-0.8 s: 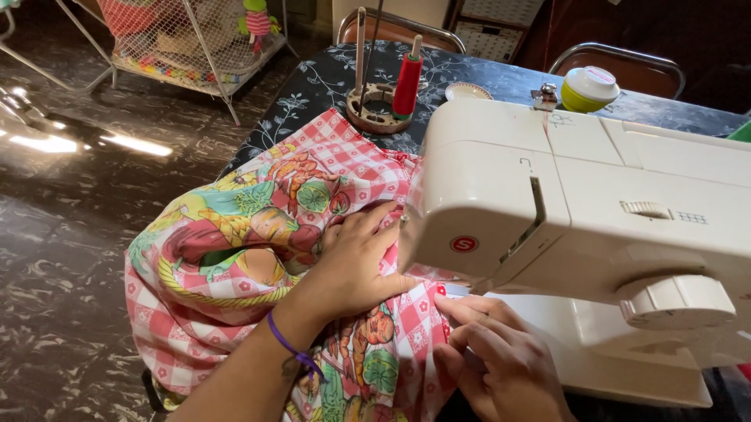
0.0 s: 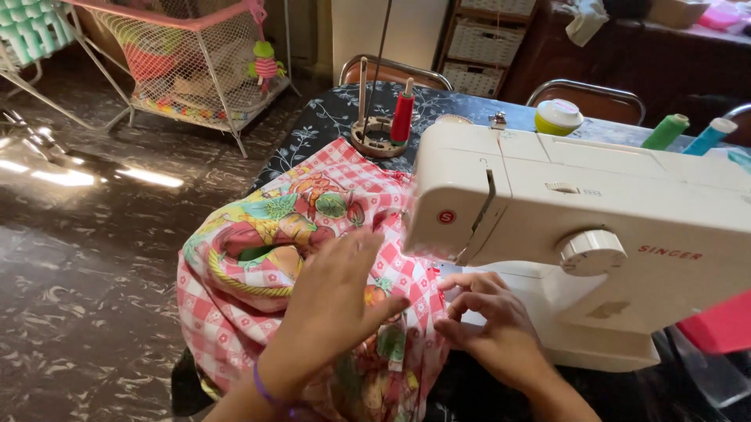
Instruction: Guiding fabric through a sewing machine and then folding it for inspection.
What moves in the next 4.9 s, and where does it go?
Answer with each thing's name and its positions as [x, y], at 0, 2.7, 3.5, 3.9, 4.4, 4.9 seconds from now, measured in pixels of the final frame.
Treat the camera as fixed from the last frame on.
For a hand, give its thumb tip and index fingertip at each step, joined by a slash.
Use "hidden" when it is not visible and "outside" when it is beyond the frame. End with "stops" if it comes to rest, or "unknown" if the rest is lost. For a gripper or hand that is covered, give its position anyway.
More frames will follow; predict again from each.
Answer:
pink gingham fabric with vegetable print: [303, 264] [316, 279] [311, 275] stops
left hand: [406, 300]/[380, 238] [452, 324]/[424, 264] [448, 323]/[413, 271] [446, 323]/[414, 266] [444, 317]/[409, 263] [446, 309]/[411, 244]
right hand: [436, 324]/[456, 329] outside/[443, 404] [440, 335]/[442, 323] [441, 336]/[447, 321] [441, 335]/[445, 316] [441, 335]/[442, 318]

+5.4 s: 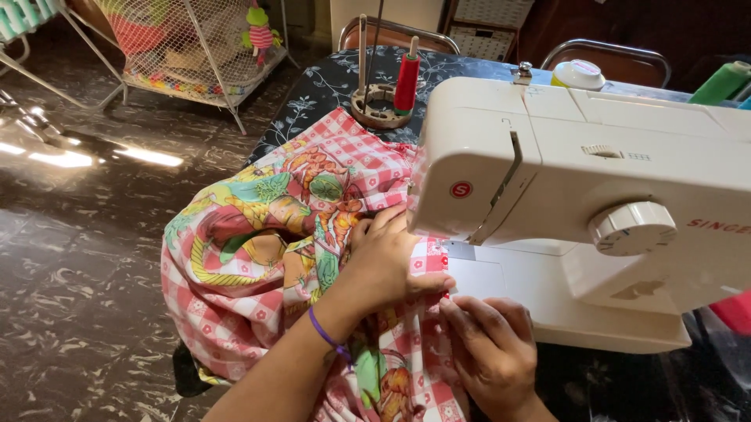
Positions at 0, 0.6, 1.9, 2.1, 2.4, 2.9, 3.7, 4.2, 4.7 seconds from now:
pink gingham fabric with vegetable print: [307, 258] [308, 258] [307, 258] [307, 259] [307, 261] [309, 268] [310, 280] [304, 277] [301, 275]
left hand: [454, 287]/[434, 229] [454, 271]/[432, 204] [418, 235]/[411, 229] [415, 233]/[411, 214] [416, 232]/[410, 220] [444, 304]/[433, 302] [422, 299]/[435, 266] [433, 306]/[440, 285] [451, 327]/[435, 288]
right hand: [448, 328]/[448, 304] [444, 326]/[445, 293] [455, 317]/[445, 271] [457, 318]/[445, 266] [446, 323]/[446, 274] [462, 355]/[468, 338] [477, 390]/[476, 415] [440, 399]/outside [431, 391]/[449, 409]

